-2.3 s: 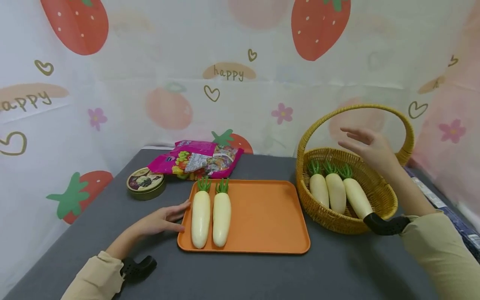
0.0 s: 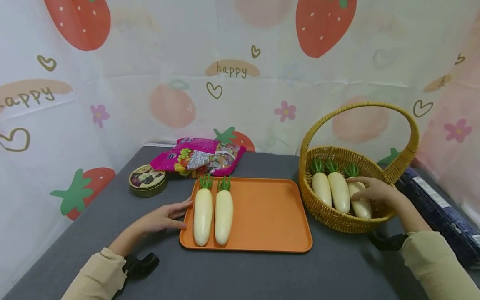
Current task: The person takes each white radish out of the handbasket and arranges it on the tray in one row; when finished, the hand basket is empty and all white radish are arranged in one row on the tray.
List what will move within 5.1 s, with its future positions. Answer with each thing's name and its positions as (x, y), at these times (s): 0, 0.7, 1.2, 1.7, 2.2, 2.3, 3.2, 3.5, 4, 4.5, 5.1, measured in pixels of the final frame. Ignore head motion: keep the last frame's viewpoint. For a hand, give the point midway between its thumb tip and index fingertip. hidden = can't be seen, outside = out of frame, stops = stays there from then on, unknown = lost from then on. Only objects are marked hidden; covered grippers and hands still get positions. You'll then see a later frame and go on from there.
white radish with green top: (360, 198) (349, 186) (343, 185) (337, 188) (332, 193) (331, 196) (316, 215) (307, 215) (290, 212) (273, 207) (257, 210)
right hand: (337, 185) (333, 171) (329, 168) (324, 172) (319, 176) (318, 178) (304, 195) (295, 196) (278, 193) (263, 190) (247, 194)

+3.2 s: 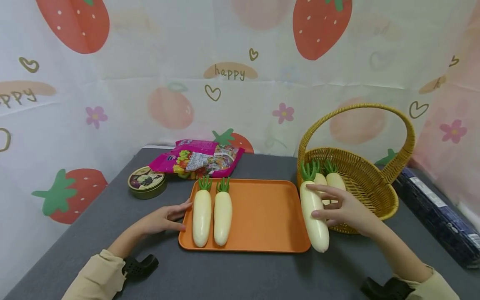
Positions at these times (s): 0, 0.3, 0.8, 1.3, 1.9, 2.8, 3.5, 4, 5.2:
white radish with green top: (313, 215) (305, 215) (288, 212) (271, 207) (255, 211) (245, 217) (243, 218) (239, 217) (239, 216)
right hand: (302, 195) (293, 197) (276, 194) (262, 191) (246, 195) (236, 202) (233, 202) (231, 198) (254, 181)

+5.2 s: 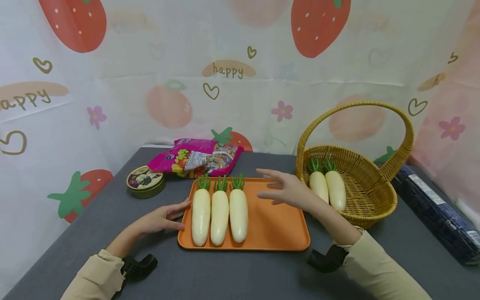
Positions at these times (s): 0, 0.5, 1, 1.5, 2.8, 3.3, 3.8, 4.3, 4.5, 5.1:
white radish with green top: (336, 189) (336, 189) (336, 189) (336, 189) (336, 190) (336, 190) (336, 188) (335, 180) (334, 175) (329, 171)
right hand: (253, 180) (285, 171) (310, 150) (322, 146) (318, 173) (319, 176) (320, 173) (320, 163) (320, 160) (318, 154)

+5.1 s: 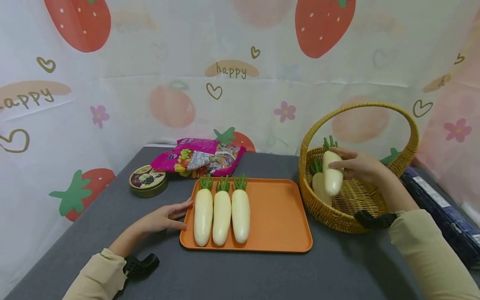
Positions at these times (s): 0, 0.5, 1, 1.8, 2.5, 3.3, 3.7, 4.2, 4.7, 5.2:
white radish with green top: (332, 172) (329, 180) (329, 194) (313, 216) (282, 212) (263, 214) (260, 216) stops
right hand: (321, 155) (317, 161) (316, 172) (301, 189) (272, 188) (255, 191) (252, 194) (250, 196) (252, 195) (275, 185)

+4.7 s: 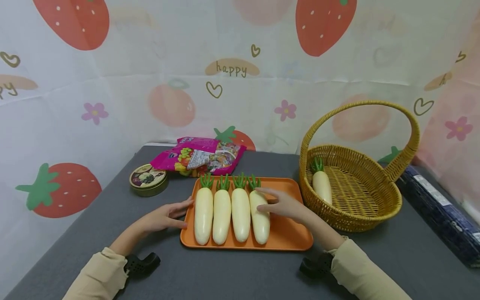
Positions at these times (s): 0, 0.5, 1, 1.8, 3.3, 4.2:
right hand: (252, 194) (275, 184) (311, 156) (309, 148) (305, 175) (308, 163)

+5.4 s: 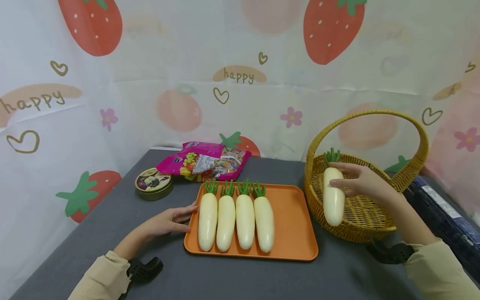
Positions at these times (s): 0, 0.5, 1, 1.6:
white radish with green top: (333, 196) (329, 221) (315, 227) (284, 223)
right hand: (322, 171) (313, 190) (302, 196) (273, 197)

